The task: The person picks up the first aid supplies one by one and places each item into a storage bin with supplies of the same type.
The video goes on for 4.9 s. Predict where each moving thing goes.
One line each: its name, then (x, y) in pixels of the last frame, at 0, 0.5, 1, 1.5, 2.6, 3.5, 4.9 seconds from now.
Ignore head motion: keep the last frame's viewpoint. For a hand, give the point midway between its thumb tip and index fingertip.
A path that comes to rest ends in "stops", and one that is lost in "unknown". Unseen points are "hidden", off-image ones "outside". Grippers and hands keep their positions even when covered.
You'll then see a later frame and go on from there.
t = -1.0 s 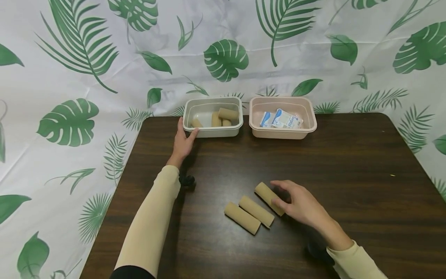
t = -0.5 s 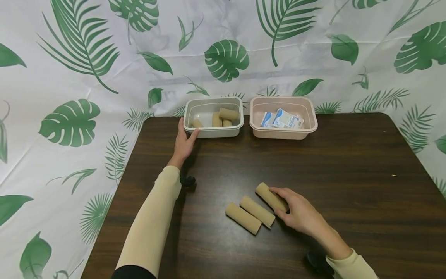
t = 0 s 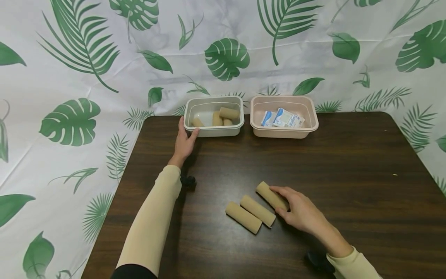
brown cardboard tube: (272, 197) (273, 192) (268, 182) (255, 163) (223, 121) stops
right hand: (275, 197) (275, 192) (272, 182) (259, 163) (230, 124) (234, 126) (264, 208)

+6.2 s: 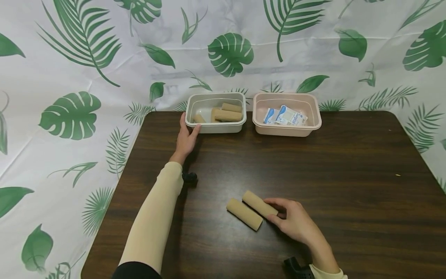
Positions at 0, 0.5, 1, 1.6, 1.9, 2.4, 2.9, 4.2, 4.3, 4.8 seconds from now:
brown cardboard tube: (260, 205) (263, 185) (246, 157) (225, 130) (220, 121) (222, 108) (210, 109) (207, 115) stops
right hand: (267, 209) (269, 189) (255, 161) (232, 134) (227, 125) (227, 113) (217, 116) (211, 128) (212, 127) (221, 132)

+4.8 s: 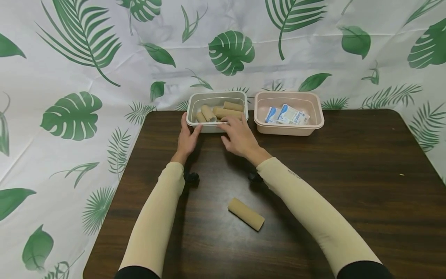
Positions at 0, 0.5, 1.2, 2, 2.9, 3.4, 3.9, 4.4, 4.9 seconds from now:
brown cardboard tube: (246, 214) (246, 214) (246, 213) (246, 213) (245, 202) (235, 168) (217, 133) (210, 115) (206, 107)
right hand: (222, 132) (242, 173) (249, 214) (249, 215) (249, 200) (240, 167) (221, 133) (213, 114) (208, 108)

